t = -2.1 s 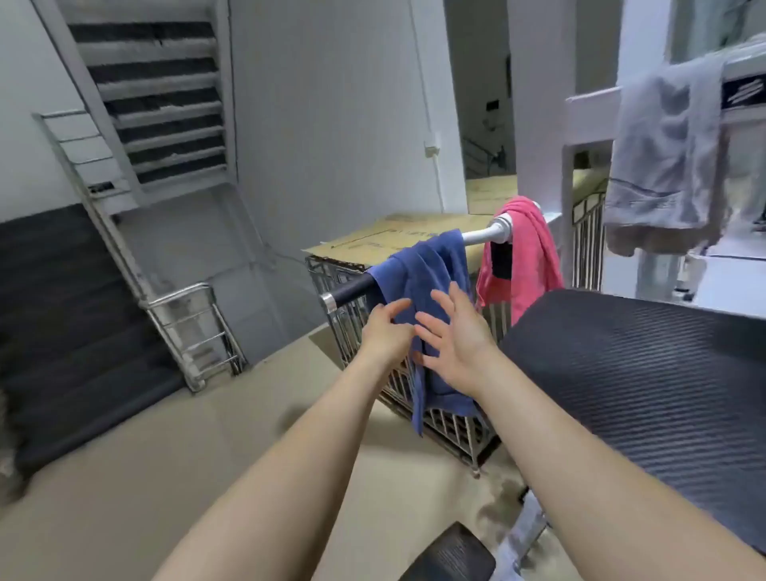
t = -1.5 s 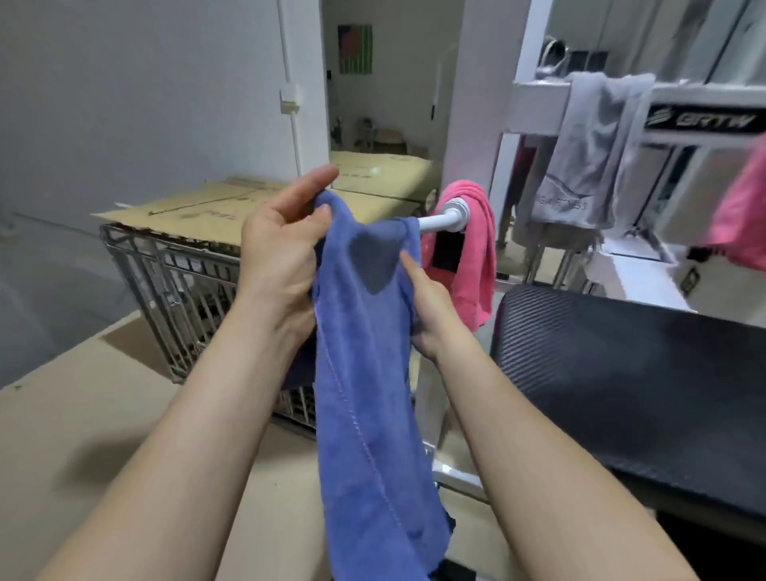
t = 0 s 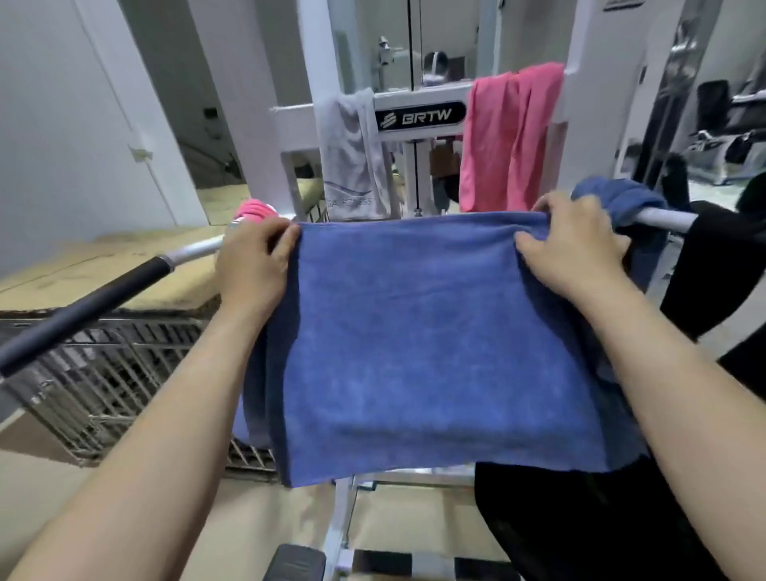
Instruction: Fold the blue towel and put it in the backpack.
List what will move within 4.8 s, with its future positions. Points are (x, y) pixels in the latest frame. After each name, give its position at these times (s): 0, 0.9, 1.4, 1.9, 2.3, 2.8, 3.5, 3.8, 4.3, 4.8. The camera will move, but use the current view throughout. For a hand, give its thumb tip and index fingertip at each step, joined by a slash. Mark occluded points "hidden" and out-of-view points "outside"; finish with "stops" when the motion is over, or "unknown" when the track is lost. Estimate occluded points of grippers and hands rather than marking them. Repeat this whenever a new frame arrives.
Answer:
blue towel: (437, 341) (408, 364) (386, 351) (352, 333) (390, 344) (458, 356) (460, 353) (459, 354) (463, 349) (459, 333)
left hand: (296, 225)/(295, 226) (332, 302)/(339, 293) (251, 382)/(274, 385) (250, 310)/(252, 297) (340, 357)/(374, 340) (323, 334)/(332, 296) (428, 281)/(443, 259) (420, 275)/(455, 272) (463, 253)/(459, 254) (436, 283)/(419, 286)
right hand: (521, 236)/(536, 221) (445, 288)/(449, 281) (236, 388)/(251, 351) (274, 322)/(275, 316) (397, 304)/(395, 302) (538, 279)/(548, 292) (468, 274)/(455, 253) (466, 249)/(464, 272) (464, 227)/(466, 274) (503, 201)/(484, 199)

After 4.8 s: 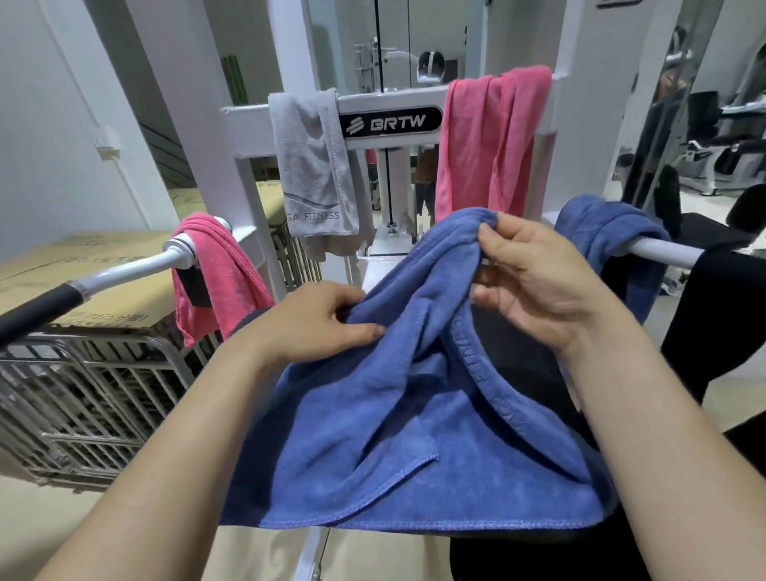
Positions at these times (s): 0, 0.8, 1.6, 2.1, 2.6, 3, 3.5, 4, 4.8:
blue towel: (413, 395) outside (314, 457) (320, 425) (278, 397) (272, 405) (283, 416) (289, 405) (333, 430)
left hand: (387, 330)/(372, 326) outside (217, 304)/(225, 298) (257, 297)/(267, 291) (365, 421)/(350, 433) (352, 437)/(350, 421) (354, 496)/(357, 482) (318, 487)/(332, 471) (281, 353)/(302, 342)
right hand: (471, 231)/(447, 228) (256, 239)/(223, 308) (445, 285)/(443, 303) (424, 289)/(430, 295) (387, 347)/(405, 313) (411, 342)/(397, 297) (390, 328)/(403, 310) (411, 300)/(415, 283) (425, 325)/(428, 293)

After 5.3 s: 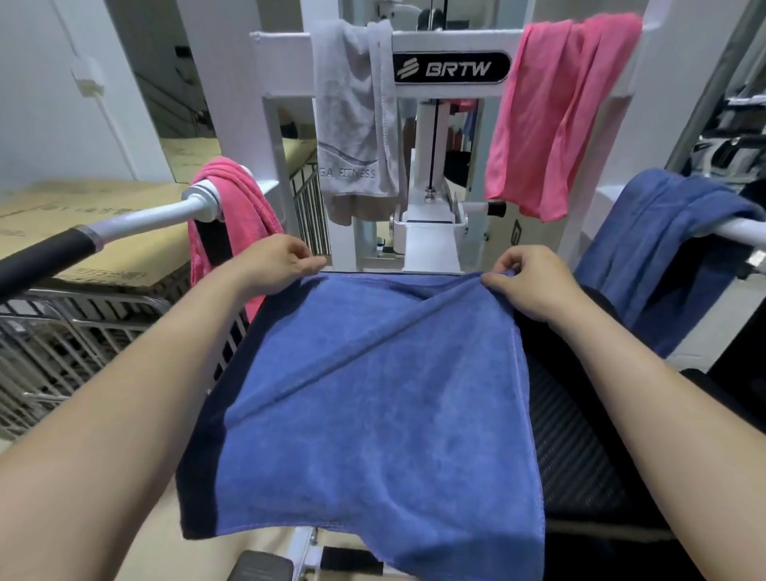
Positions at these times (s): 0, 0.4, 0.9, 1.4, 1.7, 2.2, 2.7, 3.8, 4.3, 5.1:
blue towel: (377, 401) (372, 404) (390, 256) (383, 312) (384, 394) (381, 413) (382, 388) (402, 350) (333, 354) (300, 483)
left hand: (329, 263)/(312, 274) (290, 271)/(285, 265) (256, 131)/(265, 123) (201, 326)/(235, 305) (203, 449)/(238, 446) (179, 501)/(242, 446) (221, 365)/(242, 375) (276, 320)/(269, 297) (189, 417)/(236, 370) outside/(229, 535)
right hand: (484, 275)/(493, 283) (476, 285)/(490, 277) (503, 118)/(496, 127) (541, 313)/(541, 319) (538, 473)/(540, 484) (549, 533)/(513, 474) (542, 381)/(534, 380) (498, 342)/(500, 314) (205, 510)/(264, 374) (349, 482)/(316, 500)

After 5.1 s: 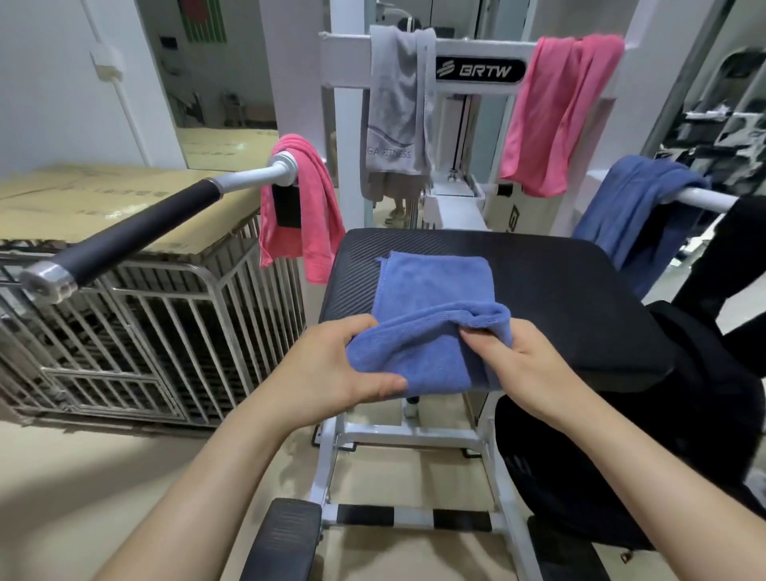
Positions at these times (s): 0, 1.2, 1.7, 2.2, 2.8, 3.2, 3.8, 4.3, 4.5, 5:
blue towel: (431, 323) (446, 306) (449, 318) (515, 327) (677, 526) (647, 498) (648, 446) (620, 442) (593, 463) hidden
black backpack: (646, 437) (646, 437) (646, 437) (646, 437) (646, 437) (646, 437) (716, 404) (734, 421) (724, 432) (687, 432)
left hand: (406, 382)/(384, 359) (405, 296)/(416, 228) (463, 276)/(434, 271) (514, 300)/(525, 299) (678, 483)/(671, 466) (639, 462)/(651, 472) (621, 447)/(621, 455) (633, 455)/(665, 478) (632, 470)/(654, 501) (609, 466)/(617, 479)
right hand: (460, 323)/(438, 337) (457, 284)/(461, 272) (455, 271)/(466, 227) (552, 287)/(555, 268) (705, 469)/(684, 460) (648, 474)/(661, 469) (671, 432)/(658, 403) (630, 436)/(629, 422) (611, 445)/(609, 440) (605, 443)/(590, 437)

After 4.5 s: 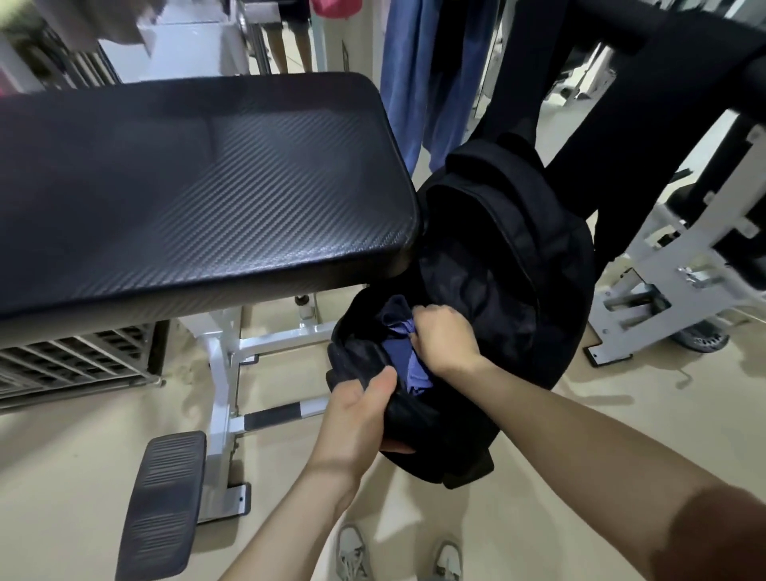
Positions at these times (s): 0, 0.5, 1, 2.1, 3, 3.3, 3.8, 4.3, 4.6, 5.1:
blue towel: (431, 78) (431, 78) (431, 78) (452, 34) outside outside (486, 9) outside (251, 94) (279, 172)
black backpack: (473, 305) (464, 305) (465, 334) (476, 236) stops
left hand: (392, 366)/(416, 390) (383, 361)/(393, 372) (397, 368)/(409, 348) outside outside outside unknown
right hand: (419, 325)/(420, 319) (409, 327)/(400, 322) (447, 250)/(433, 227) outside outside outside outside unknown

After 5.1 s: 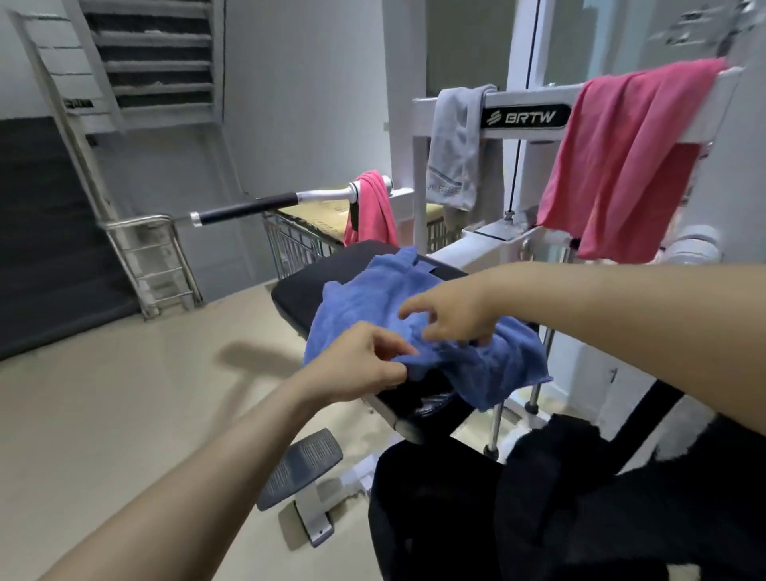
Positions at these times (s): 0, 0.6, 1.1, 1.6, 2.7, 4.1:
blue towel: (413, 329) (385, 370) (368, 358) (354, 320) (344, 304) (327, 288)
left hand: (397, 372)/(422, 368) (340, 293)/(339, 299) (277, 257)/(279, 257) (314, 256)/(313, 254) (313, 285)/(306, 287) (367, 293)/(362, 323)
right hand: (421, 333)/(394, 316) (378, 294)/(422, 266) (341, 266)/(363, 269) (362, 227)/(361, 222) (404, 273)/(423, 269) (362, 340)/(368, 289)

